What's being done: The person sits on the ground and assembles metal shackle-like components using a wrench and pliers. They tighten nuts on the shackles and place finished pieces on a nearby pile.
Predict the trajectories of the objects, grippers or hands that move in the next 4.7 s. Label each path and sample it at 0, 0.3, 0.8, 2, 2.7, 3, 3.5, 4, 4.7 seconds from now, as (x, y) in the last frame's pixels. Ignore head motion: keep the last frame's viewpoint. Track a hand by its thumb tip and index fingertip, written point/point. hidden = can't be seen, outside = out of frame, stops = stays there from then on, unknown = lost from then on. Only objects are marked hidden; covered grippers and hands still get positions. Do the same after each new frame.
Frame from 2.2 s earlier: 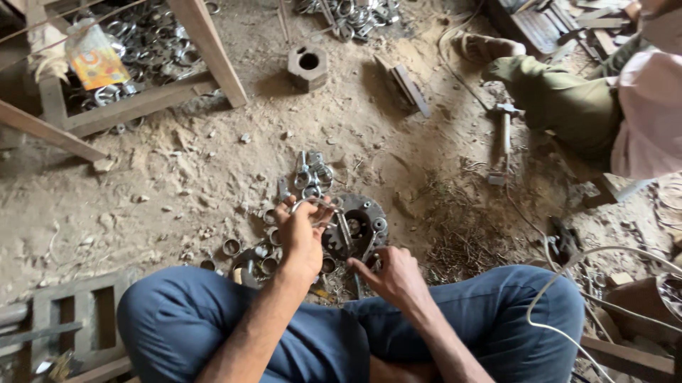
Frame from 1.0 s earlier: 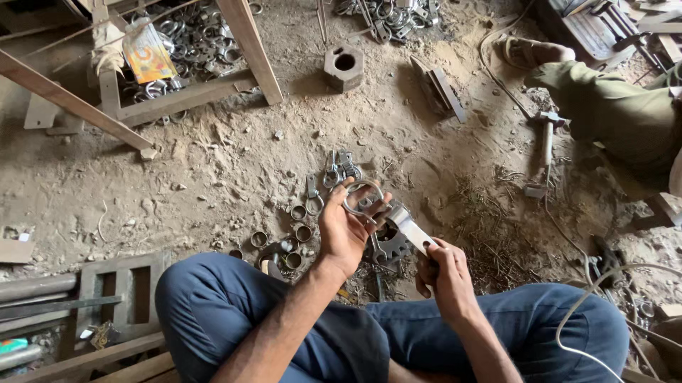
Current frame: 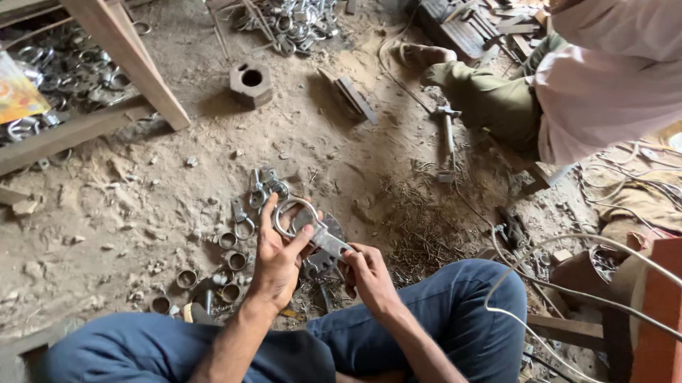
steel shackle ring: (294, 217) (292, 219) (267, 210) (317, 223) (317, 230) (313, 236) (306, 226) (314, 224) (311, 225)
flat metal strap with looped end: (323, 236) (322, 239) (310, 229) (337, 262) (334, 274) (334, 277) (332, 250) (339, 250) (337, 247)
steel bolt: hidden hidden hidden (349, 242) (339, 248) (337, 249) (334, 235) (339, 234) (341, 234)
left hand: (313, 229)/(278, 192) (312, 234)/(279, 193) (286, 220)/(248, 188) (331, 248)/(316, 193) (334, 255)/(321, 202) (329, 253)/(313, 210) (311, 232)/(297, 205) (312, 232)/(302, 206) (318, 231)/(307, 208)
right hand: (349, 249)/(342, 260) (344, 252)/(339, 271) (364, 236)/(351, 250) (362, 246)/(360, 239) (349, 258)/(349, 243) (346, 247)/(349, 234) (336, 264)/(341, 224) (348, 255)/(344, 225) (337, 261)/(343, 228)

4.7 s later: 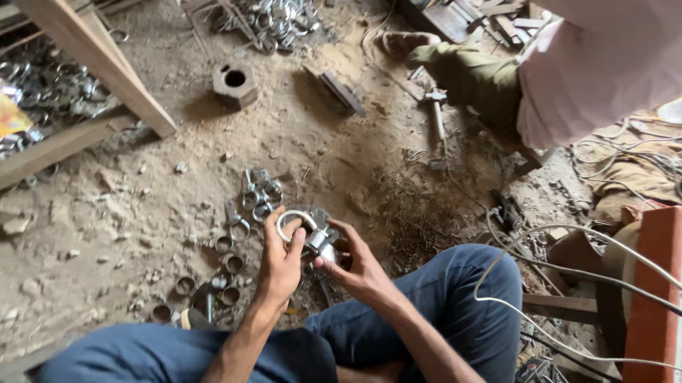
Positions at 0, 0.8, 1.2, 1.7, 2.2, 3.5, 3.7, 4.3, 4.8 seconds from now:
steel shackle ring: (295, 226) (299, 230) (299, 232) (306, 228) (302, 220) (340, 197) (336, 195) (329, 218) (344, 239)
flat metal strap with looped end: (323, 245) (326, 252) (329, 251) (339, 250) (331, 238) (354, 223) (354, 221) (353, 232) (343, 236)
steel bolt: (325, 232) hidden hidden hidden (330, 221) (352, 217) (350, 216) (345, 225) (338, 229)
small hex nut: hidden (307, 215) (307, 215) hidden hidden hidden hidden (335, 231) (329, 233)
left hand: (302, 231)/(289, 208) (317, 234)/(288, 205) (317, 231)/(292, 215) (325, 237)/(299, 210) (316, 239)/(296, 194) (300, 223)/(299, 204) (294, 222)/(297, 220) (332, 240)/(331, 228) (330, 242)/(327, 227)
right hand: (322, 259)/(327, 225) (323, 257)/(317, 238) (327, 258)/(321, 238) (331, 256)/(328, 232) (325, 256)/(332, 214) (352, 226)/(349, 234) (353, 226)/(347, 217) (345, 229)/(350, 220) (339, 238)/(348, 224)

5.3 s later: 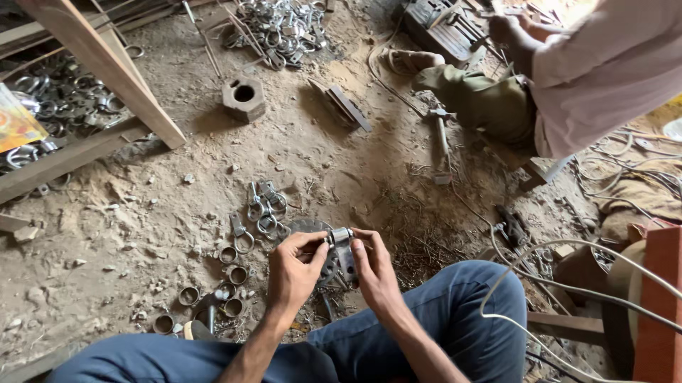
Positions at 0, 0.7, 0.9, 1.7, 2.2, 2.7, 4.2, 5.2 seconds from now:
flat metal strap with looped end: (344, 253) (350, 264) (343, 264) (345, 265) (345, 264) (343, 266) (342, 265) (347, 270)
steel bolt: (339, 235) (343, 246) (340, 245) (341, 248) (343, 247) (343, 249) (344, 246) (346, 251)
small hex nut: (327, 239) (330, 249) (329, 247) (329, 251) (330, 249) (330, 250) (328, 248) (332, 253)
right hand: (353, 244)/(350, 235) (359, 240)/(349, 246) (356, 243)/(350, 245) (355, 243)/(350, 245) (356, 242)/(351, 245) (357, 242)/(354, 254) (356, 244)/(354, 245) (359, 240)/(356, 263)

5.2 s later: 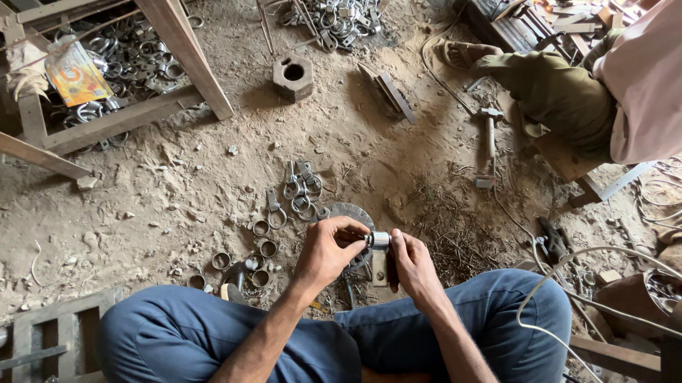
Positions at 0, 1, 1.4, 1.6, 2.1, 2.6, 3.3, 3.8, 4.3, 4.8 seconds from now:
flat metal strap with looped end: (379, 259) (373, 253) (375, 254) (376, 254) (374, 252) (373, 252) (372, 242) (373, 241) (373, 243) (369, 237)
left hand: (365, 242)/(367, 232) (359, 238)/(360, 229) (360, 238)/(362, 229) (361, 238)/(363, 229) (359, 237)/(361, 228) (358, 237)/(361, 228) (358, 238)/(360, 229) (359, 240)/(361, 231) (357, 239)/(362, 229) (352, 235)/(357, 226)
right hand: (395, 231)/(388, 254) (396, 234)/(388, 237) (393, 233)/(388, 240) (392, 233)/(387, 237) (392, 235)/(387, 236) (389, 236)/(385, 234) (389, 239)/(386, 241) (387, 243)/(388, 245) (387, 245)/(385, 257) (385, 240)/(386, 239)

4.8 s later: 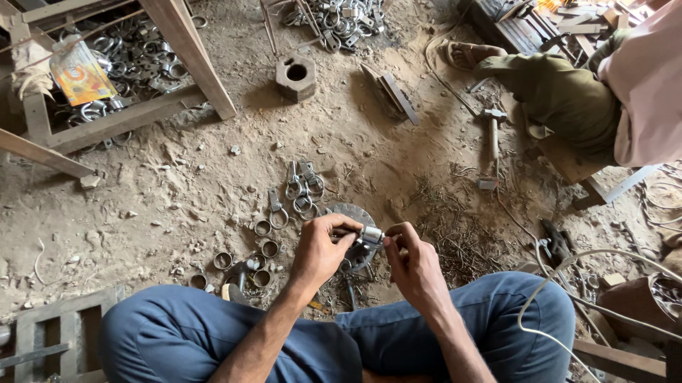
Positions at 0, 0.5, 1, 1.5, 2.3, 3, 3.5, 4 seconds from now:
steel shackle ring: (363, 246) (361, 247) (359, 249) (361, 246) (364, 248) (364, 246) (369, 244) (382, 239)
flat metal strap with looped end: (371, 237) (368, 238) (366, 240) (367, 236) (370, 239) (370, 238) (379, 235) (391, 233)
steel bolt: (376, 237) (373, 237) (370, 239) (372, 233) (374, 237) (374, 236) (382, 233) (394, 233)
small hex nut: (359, 232) (357, 232) (354, 234) (355, 232) (359, 234) (358, 232) (368, 230) (378, 235)
left hand: (354, 235)/(359, 226) (354, 235)/(356, 223) (351, 236)/(353, 228) (352, 235)/(353, 228) (354, 237)/(355, 228) (356, 234)/(357, 226) (364, 234)/(365, 226) (376, 238)/(374, 230)
right hand: (387, 240)/(388, 239) (383, 247)/(385, 238) (381, 247)/(383, 241) (383, 244)/(384, 233) (386, 241)/(385, 237) (385, 242)/(387, 235) (392, 238)/(392, 232) (403, 233)/(399, 228)

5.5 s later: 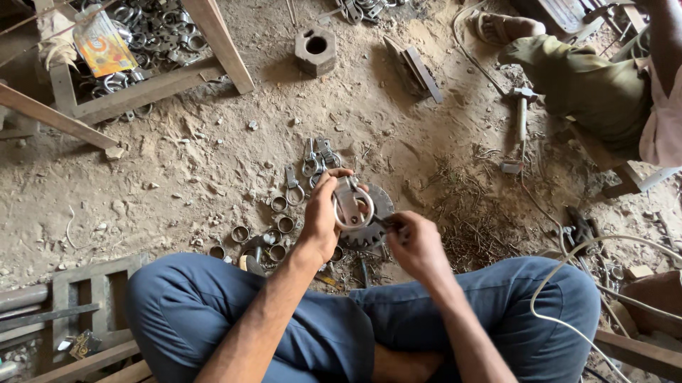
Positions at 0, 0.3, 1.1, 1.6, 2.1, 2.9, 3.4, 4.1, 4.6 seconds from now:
steel shackle ring: (354, 210) (342, 213) (357, 254) (338, 220) (349, 221) (346, 243) (340, 256) (334, 225) (350, 250)
flat metal strap with looped end: (347, 200) (346, 198) (364, 244) (334, 207) (344, 210) (350, 234) (348, 247) (331, 214) (357, 238)
steel wrench: (384, 223) (412, 198) (413, 229) (361, 213) (412, 191) (403, 210) (397, 228) (364, 215) (400, 222)
steel bolt: (345, 180) (346, 186) (382, 238) (336, 192) (349, 196) (367, 224) (363, 240) (330, 200) (371, 225)
small hex nut: hidden hidden (382, 238) (336, 192) (349, 196) (367, 224) (363, 240) (330, 200) (371, 225)
left hand: (331, 179)/(350, 178) (339, 174)/(349, 190) (383, 217)/(386, 244) (318, 178)/(338, 188) (338, 185)/(355, 201) (369, 204)/(373, 233) (372, 219)/(371, 245) (315, 176)/(335, 192) (370, 211)/(374, 237)
right hand: (392, 231)/(389, 222) (437, 209)/(424, 212) (448, 215)/(433, 217) (381, 227)/(368, 243) (428, 209)/(413, 209) (429, 212)/(421, 207) (429, 226)/(416, 220) (381, 226)/(374, 240) (419, 215)/(423, 222)

